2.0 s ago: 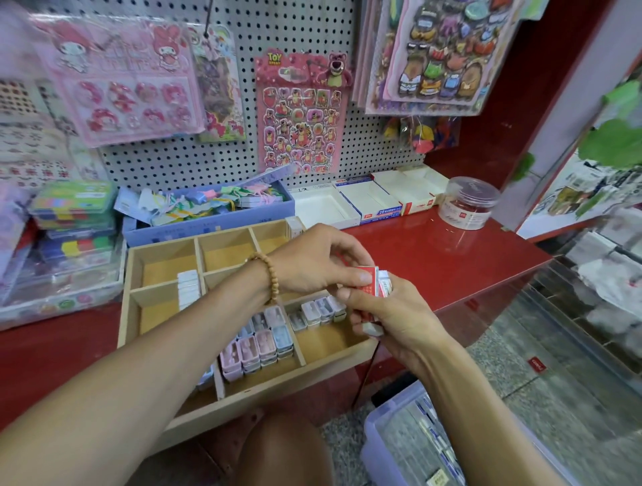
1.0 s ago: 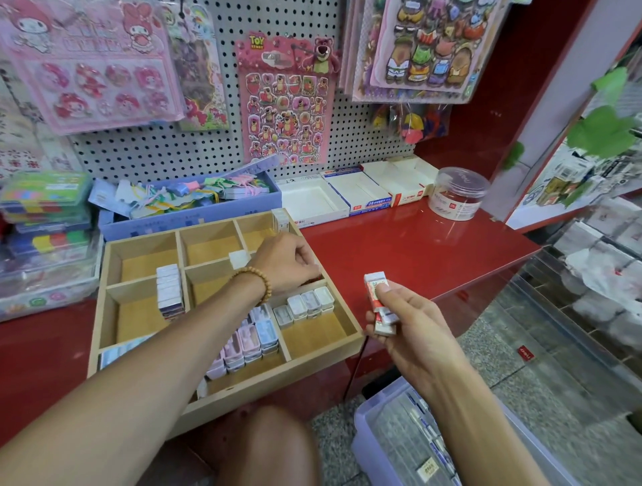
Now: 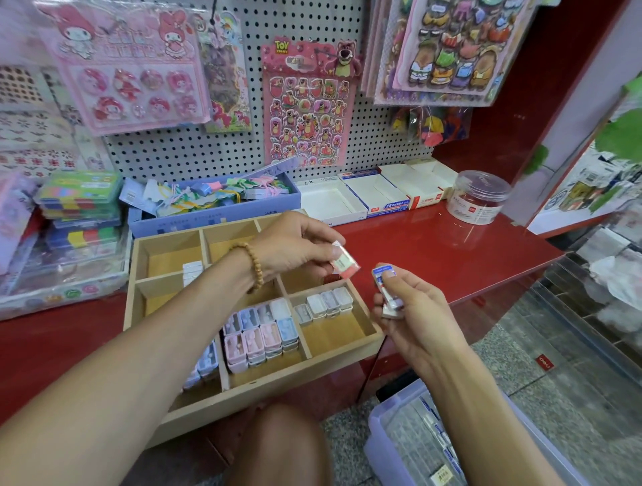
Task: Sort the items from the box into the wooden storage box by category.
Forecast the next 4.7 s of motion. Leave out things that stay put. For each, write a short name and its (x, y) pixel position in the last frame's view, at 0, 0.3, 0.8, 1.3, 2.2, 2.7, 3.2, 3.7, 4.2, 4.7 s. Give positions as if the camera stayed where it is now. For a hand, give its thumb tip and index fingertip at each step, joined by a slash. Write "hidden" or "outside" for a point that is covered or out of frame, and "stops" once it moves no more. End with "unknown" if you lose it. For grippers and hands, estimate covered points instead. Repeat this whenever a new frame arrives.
red and white eraser: (344, 262) (331, 270) (337, 276) (336, 274) hidden hidden hidden hidden hidden hidden
blue and white eraser: (386, 283) (412, 290) (410, 293) (397, 289) (185, 300) (194, 301) (196, 311) hidden hidden hidden
red and white eraser: (391, 312) (412, 317) (413, 321) (412, 325) (313, 317) (303, 306) (292, 291) (321, 270) (304, 252) (307, 254)
left hand: (337, 256)/(342, 247) (337, 265)/(340, 256) (346, 258)/(350, 261) (343, 258)/(334, 263) (190, 279)/(201, 271) (196, 289)/(198, 298) (200, 269)/(201, 279) (321, 268)/(324, 255) (303, 249)/(305, 244) (316, 244)/(314, 229)
right hand: (378, 272)/(369, 268) (403, 279)/(397, 277) (404, 280)/(396, 282) (389, 281)/(389, 285) (301, 318)/(304, 285) (295, 304)/(300, 293) (292, 313)/(304, 301) (344, 291)/(345, 286) (430, 296)/(424, 291) (449, 301)/(444, 294)

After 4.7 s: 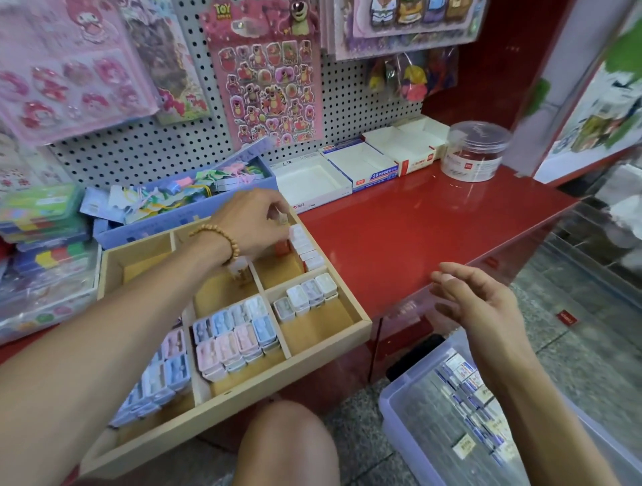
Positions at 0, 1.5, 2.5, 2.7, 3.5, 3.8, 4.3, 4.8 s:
white eraser: hidden hidden hidden hidden (549, 446) (553, 441) (503, 418) (384, 376)
red and white eraser: hidden hidden hidden hidden (533, 465) (538, 464) (503, 449) (386, 403)
tan 2B eraser: hidden hidden hidden hidden (563, 458) (574, 452) (549, 427) (439, 377)
white eraser: hidden hidden hidden hidden hidden hidden outside (440, 465)
blue and white eraser: hidden hidden hidden hidden (560, 483) (575, 481) (560, 473) (464, 414)
left hand: (291, 231)/(287, 214) (457, 429)/(456, 429) (454, 433)/(438, 420) (453, 432)/(437, 421) (454, 424)/(449, 414) (533, 425)/(524, 410) (489, 410)/(497, 402) (385, 363)/(388, 353)
right hand: (442, 275)/(436, 267) outside (487, 418)/(489, 423) (488, 410)/(489, 421) (546, 454)/(537, 443) (563, 454)/(530, 429) (535, 429)/(492, 415) (418, 387)/(406, 375)

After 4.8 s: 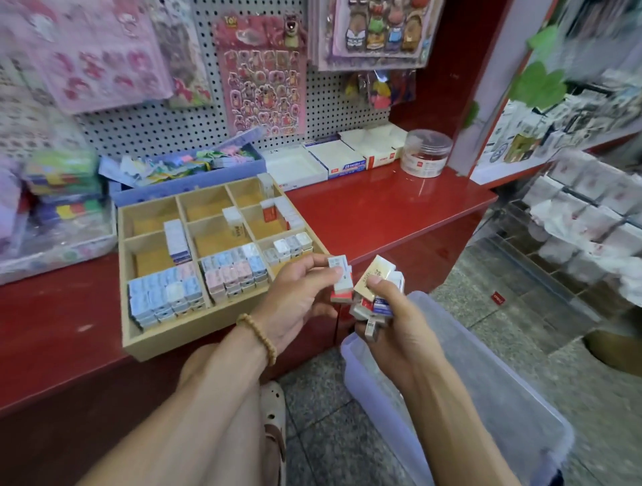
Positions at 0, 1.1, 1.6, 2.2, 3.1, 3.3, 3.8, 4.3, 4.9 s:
white eraser: (340, 272) (252, 178) (266, 184) (268, 186) hidden hidden hidden hidden hidden
red and white eraser: (341, 295) (235, 204) (245, 202) (254, 178) (270, 212) stops
tan 2B eraser: (374, 277) (330, 192) (340, 194) (351, 200) (359, 212) (362, 214) (347, 214) (289, 195) (233, 224)
white eraser: (371, 327) (332, 230) (340, 228) (348, 236) (354, 249) (357, 250) (348, 252) (315, 243) (305, 257)
red and white eraser: (363, 306) (324, 215) (333, 215) (342, 221) (349, 234) (352, 235) (340, 237) (306, 217) (297, 232)
blue and white eraser: (387, 297) (342, 204) (349, 206) (360, 213) (368, 225) (371, 227) (359, 226) (324, 213) (315, 228)
left hand: (342, 272)/(344, 267) (258, 179)/(259, 168) (271, 192)/(267, 181) (254, 156)/(253, 170) (272, 190)/(265, 201) (268, 199)/(267, 197) (285, 184)/(284, 187) (289, 188)/(292, 184) (237, 226)/(232, 218)
right hand: (360, 280)/(355, 280) (319, 195)/(319, 200) (330, 194)/(329, 200) (334, 198)/(341, 206) (347, 213)/(346, 217) (351, 214)/(350, 219) (336, 216)/(336, 220) (301, 201)/(294, 205) (291, 219)/(290, 222)

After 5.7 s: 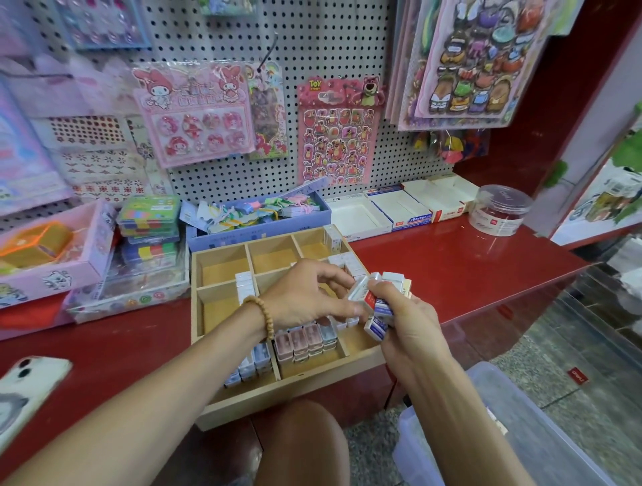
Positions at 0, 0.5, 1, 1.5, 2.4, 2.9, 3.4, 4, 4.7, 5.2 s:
white eraser: (358, 293) (334, 247) (338, 242) hidden hidden hidden hidden hidden hidden hidden
red and white eraser: (371, 295) (391, 274) (405, 272) (392, 272) (341, 265) (341, 270) stops
blue and white eraser: (388, 296) (407, 276) (421, 276) (406, 277) (408, 284) (406, 296) (360, 285) (236, 302) (248, 305) (251, 309)
tan 2B eraser: (405, 288) (421, 270) (421, 275) (420, 279) (425, 296) (424, 306) (383, 289) (340, 301) (334, 307) (337, 307)
tan 2B eraser: hidden hidden hidden hidden (438, 289) (437, 299) (394, 280) (352, 312) stops
blue and white eraser: (376, 328) (399, 307) (416, 304) (409, 308) (418, 325) (419, 336) (384, 326) (339, 335) (345, 349) (350, 352)
left hand: (364, 309)/(360, 293) (328, 248)/(331, 238) (339, 244)/(340, 236) (376, 244)/(374, 249) (342, 263)/(349, 253) (344, 276)/(346, 260) (350, 290)/(356, 264) (240, 300)/(244, 288) (249, 298)/(261, 284) (254, 296)/(257, 299)
right hand: (364, 287)/(360, 286) (381, 268)/(389, 268) (411, 266)/(404, 264) (398, 265)/(395, 264) (404, 274)/(410, 277) (406, 287)/(407, 288) (353, 273)/(361, 272) (337, 289)/(325, 282) (332, 306)/(323, 295) (336, 306)/(325, 295)

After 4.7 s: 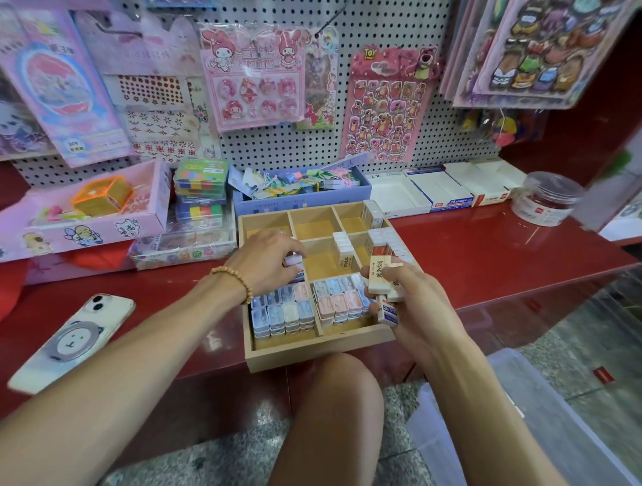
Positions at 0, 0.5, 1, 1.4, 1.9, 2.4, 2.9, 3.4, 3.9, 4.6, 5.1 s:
tan 2B eraser: (379, 275) (384, 274) (366, 287) (361, 263) (372, 260) (342, 247) (349, 254) stops
tan 2B eraser: (395, 282) (400, 283) (389, 273) (398, 268) (384, 259) (346, 255) (352, 259) stops
blue and white eraser: (387, 314) (394, 316) (391, 312) (402, 303) (402, 300) (413, 283) (421, 284) (410, 273) (363, 243) (272, 243) (273, 244)
left hand: (297, 260)/(308, 248) (301, 259)/(302, 263) (370, 266)/(375, 263) (354, 264)/(354, 252) (373, 254)/(373, 246) (351, 251)/(345, 230) (355, 261)/(352, 245) (349, 261)/(351, 252) (365, 247)/(369, 230) (276, 242)/(281, 237) (276, 244)/(283, 232)
right hand: (379, 273)/(369, 262) (383, 273)/(373, 262) (372, 271)/(367, 267) (394, 263)/(383, 260) (383, 264)/(387, 258) (405, 283)/(417, 247) (413, 279)/(417, 265) (415, 278)/(419, 274) (367, 256)/(375, 256) (411, 253)/(406, 247) (428, 262)/(424, 256)

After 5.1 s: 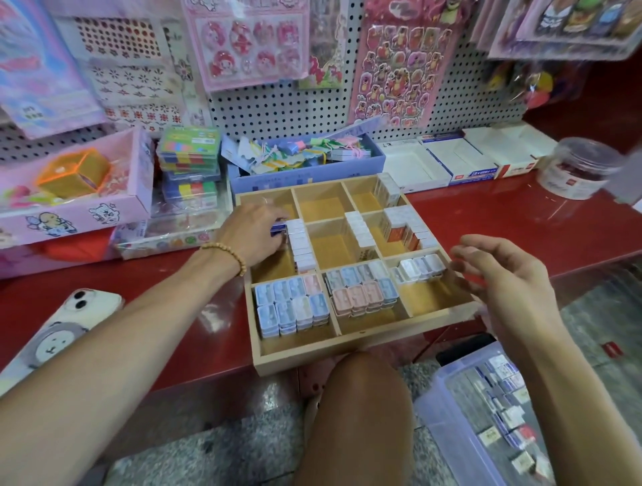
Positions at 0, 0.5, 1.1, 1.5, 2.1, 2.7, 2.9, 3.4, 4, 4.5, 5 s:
blue and white eraser: (278, 229) (295, 238) (328, 254) stops
handful of assorted erasers: hidden hidden hidden (529, 431) (529, 431) (515, 424) (509, 420) (518, 421) (575, 458) (635, 446) (634, 409)
blue and white eraser: hidden hidden hidden hidden hidden hidden hidden hidden (551, 443) (597, 420) (554, 367)
left hand: (280, 228)/(287, 213) (342, 229)/(345, 221) (575, 418)/(588, 418) (553, 457)/(559, 452) (510, 426)/(489, 414) (504, 422)/(490, 409) (504, 422)/(489, 409) (502, 423)/(489, 410) (521, 422)/(505, 414) (590, 422)/(597, 417) (544, 361)/(554, 351)
right hand: (461, 250)/(457, 242) (547, 277)/(547, 266) outside outside (535, 469)/(540, 465) (507, 409)/(512, 425) (502, 410)/(510, 423) (510, 416)/(513, 419) (569, 444)/(569, 447) outside/(608, 418) (626, 395)/(623, 392)

